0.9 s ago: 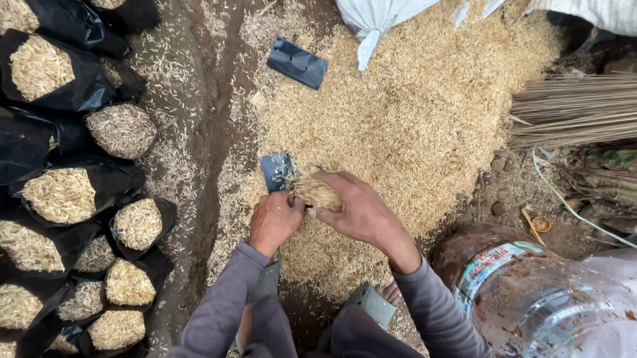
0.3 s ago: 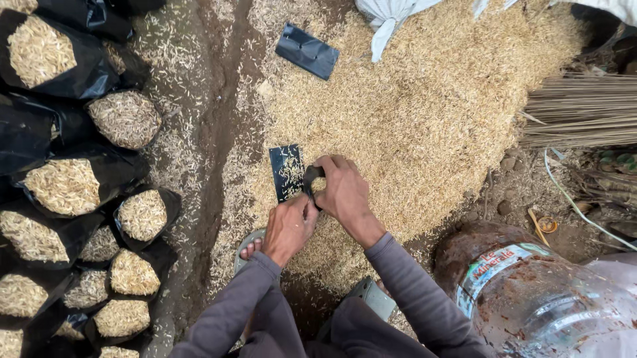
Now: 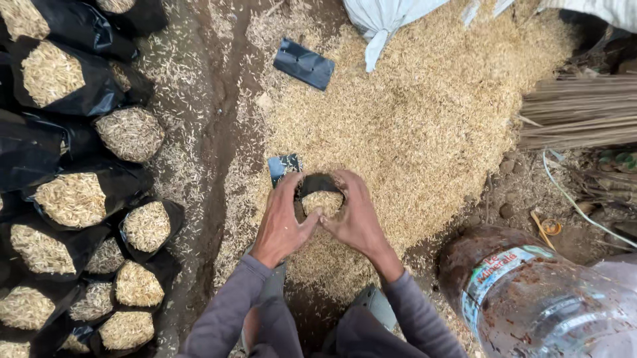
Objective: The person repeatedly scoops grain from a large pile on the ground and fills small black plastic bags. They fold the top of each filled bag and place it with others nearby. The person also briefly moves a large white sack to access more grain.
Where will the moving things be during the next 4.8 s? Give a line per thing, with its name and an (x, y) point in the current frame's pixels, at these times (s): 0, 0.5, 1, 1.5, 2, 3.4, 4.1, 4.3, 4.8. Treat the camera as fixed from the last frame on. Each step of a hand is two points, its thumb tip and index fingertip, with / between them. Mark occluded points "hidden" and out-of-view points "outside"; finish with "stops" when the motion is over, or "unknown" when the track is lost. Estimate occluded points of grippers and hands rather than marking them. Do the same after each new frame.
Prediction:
small black plastic bag filled with grain: (320, 197) (330, 208) (337, 204) (333, 197) (335, 194) (287, 141) (145, 43) stops
left hand: (316, 213)/(299, 178) (325, 224)/(319, 184) (328, 224)/(327, 219) (329, 204)/(318, 181) (328, 193)/(317, 181) (268, 148)/(265, 128) (125, 44)/(136, 39) (137, 58)/(148, 54) (258, 140)/(250, 138)
right hand: (324, 218)/(337, 173) (331, 223)/(340, 184) (344, 221)/(340, 186) (339, 196)/(337, 173) (351, 208)/(347, 188) (338, 191)/(343, 163) (326, 205)/(325, 187) (324, 203)/(326, 193) (301, 206)/(309, 204)

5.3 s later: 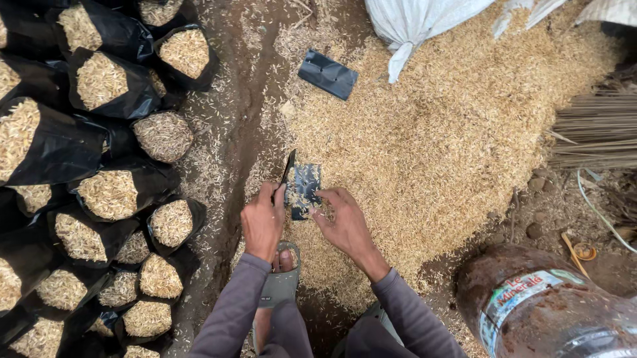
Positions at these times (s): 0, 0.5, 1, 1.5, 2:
empty black plastic bag: (287, 173) (344, 197) (351, 199) (353, 201) (348, 204)
left hand: (282, 191)/(278, 191) (338, 220)/(333, 195) (340, 215)/(342, 200) (344, 217)/(341, 204) (339, 215)/(337, 217)
right hand: (314, 214)/(318, 195) (344, 212)/(344, 206) (346, 221)/(350, 210) (347, 222)/(353, 212) (347, 224)/(351, 215)

